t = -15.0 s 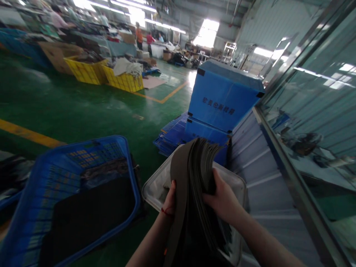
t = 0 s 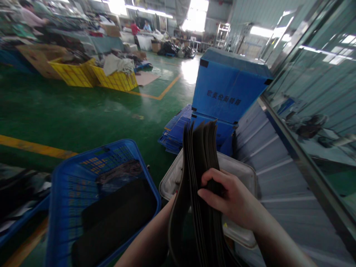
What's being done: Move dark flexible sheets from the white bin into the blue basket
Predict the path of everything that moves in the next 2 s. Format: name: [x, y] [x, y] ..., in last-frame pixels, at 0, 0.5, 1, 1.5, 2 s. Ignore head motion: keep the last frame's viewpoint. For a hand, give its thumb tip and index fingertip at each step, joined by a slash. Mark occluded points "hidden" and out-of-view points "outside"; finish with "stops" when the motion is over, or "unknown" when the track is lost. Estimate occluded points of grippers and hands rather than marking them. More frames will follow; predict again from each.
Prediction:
stack of dark flexible sheets: [199, 197] [201, 196] [207, 177] [188, 229] [131, 223]
right hand: [202, 193]/[204, 190] [200, 196]/[206, 191] [252, 144]/[235, 144] [201, 196]/[195, 197] [153, 192]/[155, 191]

